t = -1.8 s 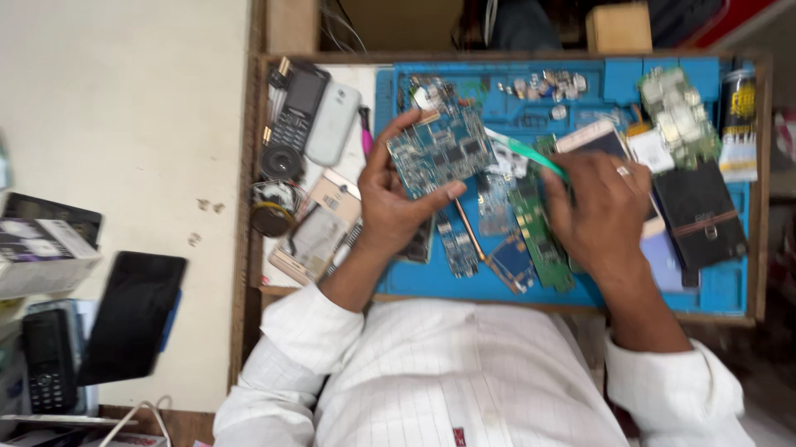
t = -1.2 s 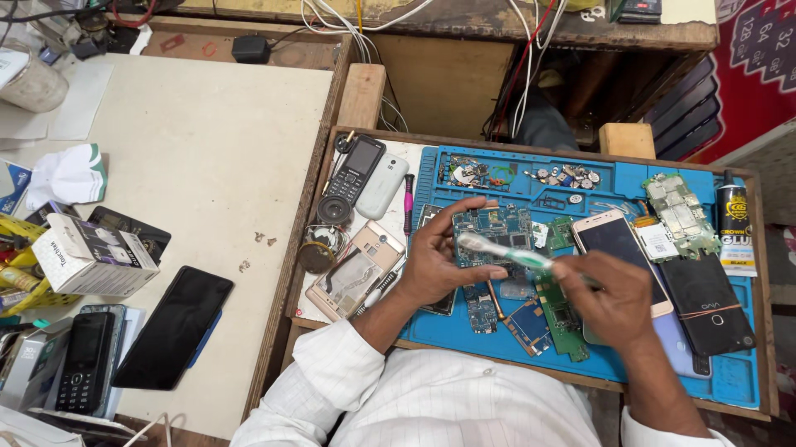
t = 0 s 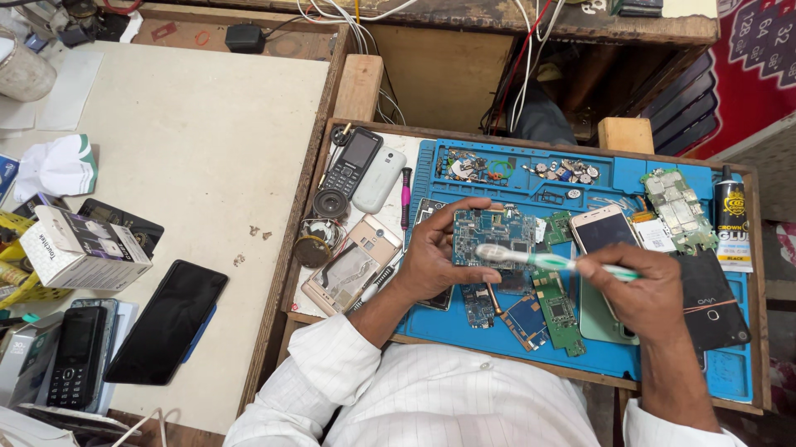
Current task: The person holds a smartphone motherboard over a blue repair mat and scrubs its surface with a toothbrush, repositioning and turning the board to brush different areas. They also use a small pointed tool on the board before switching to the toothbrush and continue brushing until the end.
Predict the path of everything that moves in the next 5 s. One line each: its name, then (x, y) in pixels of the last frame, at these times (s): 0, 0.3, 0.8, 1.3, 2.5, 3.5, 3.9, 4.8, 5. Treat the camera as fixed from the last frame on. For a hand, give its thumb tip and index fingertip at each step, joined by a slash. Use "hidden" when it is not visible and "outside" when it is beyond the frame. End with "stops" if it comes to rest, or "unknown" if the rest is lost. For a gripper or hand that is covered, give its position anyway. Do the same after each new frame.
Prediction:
blue motherboard: (494, 238) (490, 237) (485, 234) (486, 240) (503, 254) (489, 227) (484, 223) (499, 243) (506, 257)
green and white toothbrush: (553, 262) (564, 253) (558, 262) (552, 266) (528, 276) (524, 262) (540, 246) (546, 264) (539, 269)
left hand: (493, 278)/(488, 201) (492, 274)/(485, 200) (484, 270)/(479, 198) (485, 277)/(484, 202) (496, 299)/(505, 219) (494, 266)/(480, 195) (493, 262)/(475, 193) (497, 287)/(494, 213) (501, 298)/(505, 224)
right hand: (584, 265)/(585, 258) (595, 259)/(597, 255) (590, 262)/(589, 257) (580, 267)/(579, 262) (557, 277)/(556, 271) (562, 270)/(560, 263) (572, 256)/(573, 250) (571, 269)/(574, 261) (567, 273)/(569, 267)

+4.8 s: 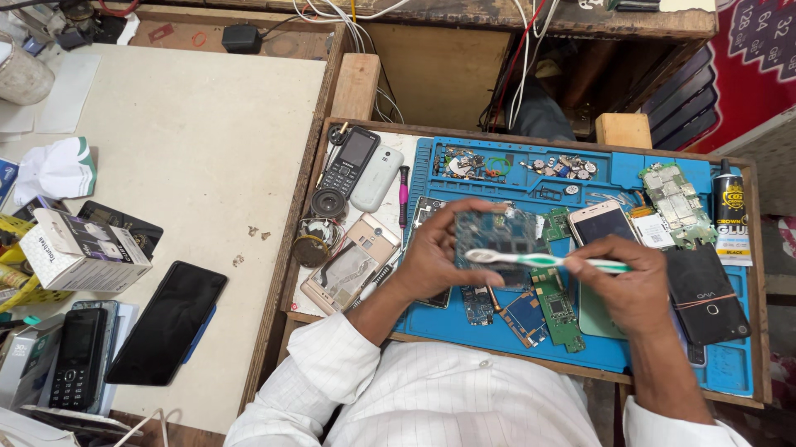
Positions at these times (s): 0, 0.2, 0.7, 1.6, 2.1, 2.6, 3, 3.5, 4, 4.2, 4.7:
blue motherboard: (496, 240) (504, 253) (505, 261) (487, 248) (498, 274) (483, 231) (483, 227) (481, 225) (485, 229) (481, 230) (448, 217)
green and white toothbrush: (545, 261) (537, 265) (558, 249) (562, 245) (529, 253) (528, 262) (534, 260) (571, 230) (585, 213) (583, 214) (565, 237)
left hand: (495, 284)/(491, 209) (499, 295)/(503, 220) (501, 300)/(510, 226) (478, 275)/(494, 211) (485, 297)/(510, 233) (489, 266)/(479, 197) (489, 268)/(475, 196) (485, 262)/(470, 192) (486, 263)/(477, 193) (483, 260)/(476, 192) (410, 193)/(464, 173)
right hand: (570, 265)/(572, 257) (565, 269)/(568, 263) (582, 256)/(584, 250) (586, 250)/(587, 248) (554, 267)/(552, 263) (554, 274)/(548, 269) (560, 269)/(556, 264) (596, 241)/(598, 237) (611, 231)/(611, 223) (608, 233)/(608, 223) (592, 251)/(588, 239)

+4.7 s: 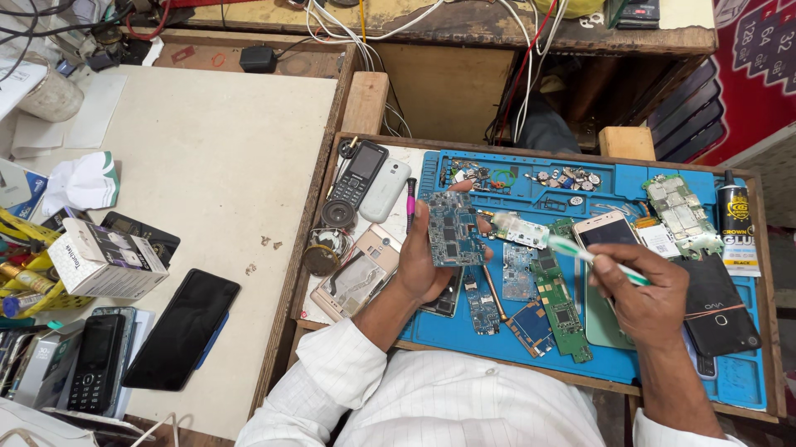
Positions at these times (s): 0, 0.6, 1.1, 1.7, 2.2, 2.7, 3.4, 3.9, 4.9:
blue motherboard: (454, 228) (479, 270) (483, 272) (495, 241) (492, 229) (485, 221) (492, 228) (501, 238) (485, 226)
green and white toothbrush: (571, 248) (550, 256) (550, 248) (541, 254) (567, 233) (544, 248) (554, 246) (556, 239) (536, 261)
left hand: (417, 204)/(469, 185) (460, 225)/(516, 231) (460, 247)/(516, 235) (497, 280)/(490, 205) (496, 263)/(481, 195) (491, 256)/(471, 191) (495, 264)/(479, 195) (497, 272)/(492, 199) (485, 247)/(476, 184)
right hand: (598, 262)/(594, 250) (576, 272)/(573, 259) (576, 264)/(576, 252) (568, 272)/(566, 257) (583, 256)/(583, 240) (565, 268)/(564, 250) (575, 263)/(574, 247) (576, 262)/(577, 245) (562, 278)/(554, 260)

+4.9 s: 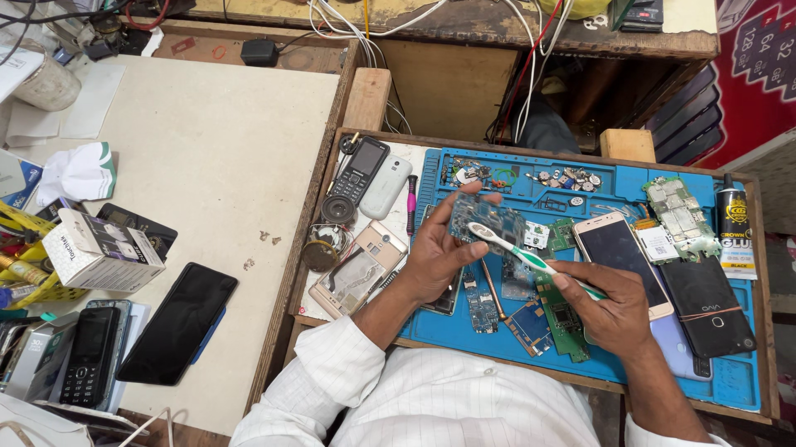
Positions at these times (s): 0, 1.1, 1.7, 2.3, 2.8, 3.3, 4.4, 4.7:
blue motherboard: (485, 225) (513, 258) (516, 262) (524, 265) (527, 274) (537, 252) stops
green and white toothbrush: (535, 261) (567, 219) (564, 222) (571, 224) (564, 227) (589, 217) (594, 215) (587, 216)
left hand: (484, 246)/(477, 183) (500, 292)/(507, 222) (502, 298)/(512, 225) (508, 300)/(509, 231) (509, 306)/(512, 237) (503, 277)/(503, 218) (498, 268)/(502, 224) (503, 280)/(503, 217)
right hand: (560, 279)/(552, 261) (557, 288)/(567, 239) (531, 308)/(556, 241) (539, 312)/(564, 245) (535, 320)/(560, 246) (536, 296)/(577, 238) (541, 293)/(584, 236) (542, 299)/(579, 238)

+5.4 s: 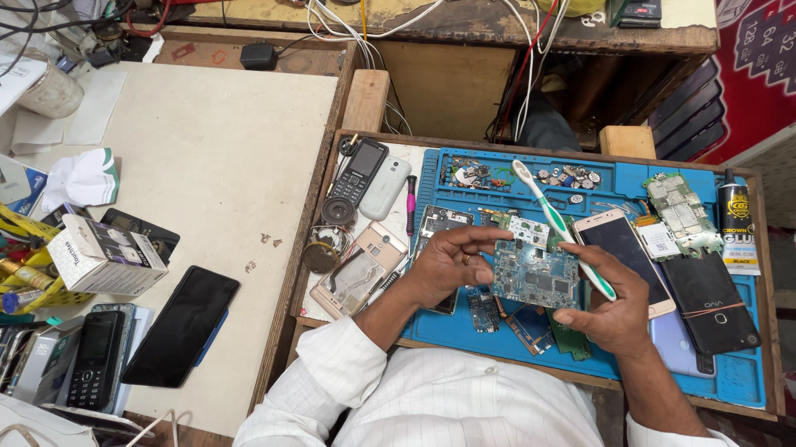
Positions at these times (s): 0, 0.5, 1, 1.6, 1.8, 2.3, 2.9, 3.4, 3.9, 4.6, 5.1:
blue motherboard: (536, 274) (527, 274) (526, 259) (513, 253) (514, 266) (521, 280) (526, 270) stops
green and white toothbrush: (562, 227) (559, 227) (582, 215) (575, 230) (591, 215) (581, 218) stops
left hand: (490, 277)/(504, 238) (486, 254)/(499, 239) (501, 297)/(502, 228) (497, 292)/(484, 226) (493, 298)/(486, 230) (492, 312)/(496, 244) (504, 304)/(502, 234) stops
right hand: (554, 320)/(565, 250) (537, 320)/(558, 249) (542, 297)/(573, 236) (548, 286)/(565, 262) (541, 299)/(571, 250) (538, 328)/(563, 256) (540, 312)/(566, 244) (541, 314)/(566, 249) (539, 313)/(564, 248) stops

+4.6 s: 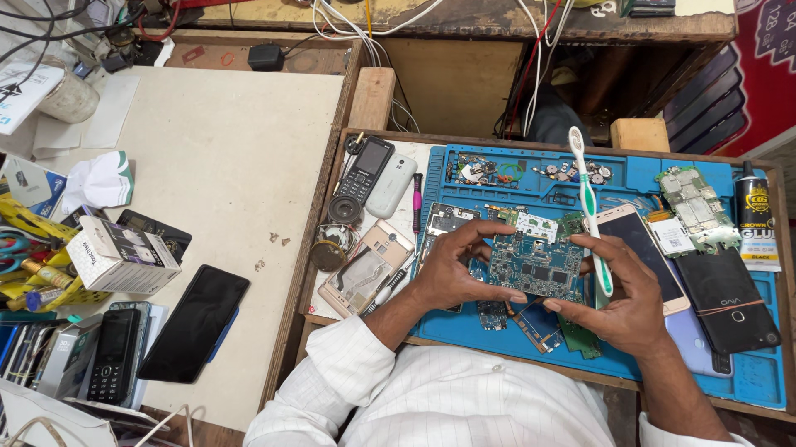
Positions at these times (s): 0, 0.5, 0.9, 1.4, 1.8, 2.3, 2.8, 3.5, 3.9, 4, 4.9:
blue motherboard: (536, 266) (533, 266) (534, 268) (536, 268) (514, 240) (487, 214) (495, 242) (503, 234) (508, 249) (508, 247) (505, 235)
green and white toothbrush: (590, 209) (590, 210) (588, 211) (587, 210) (605, 203) (540, 251) (542, 263) (546, 253) (548, 251) (549, 251) (539, 269)
left hand: (515, 302)/(511, 233) (515, 300)/(509, 235) (514, 302)/(510, 236) (515, 308)/(516, 231) (509, 274)/(500, 207) (489, 240)/(470, 181) (479, 246)/(496, 199) (498, 250)/(491, 193) (505, 270)/(503, 205) stops
right hand: (549, 309)/(574, 241) (545, 310)/(574, 243) (547, 311)/(575, 245) (548, 313)/(573, 245) (581, 276)/(588, 232) (572, 276)/(560, 244) (562, 278)/(554, 256) (558, 278)/(557, 251) (563, 275)/(561, 250) (563, 276)/(561, 251) (556, 289)/(549, 264)

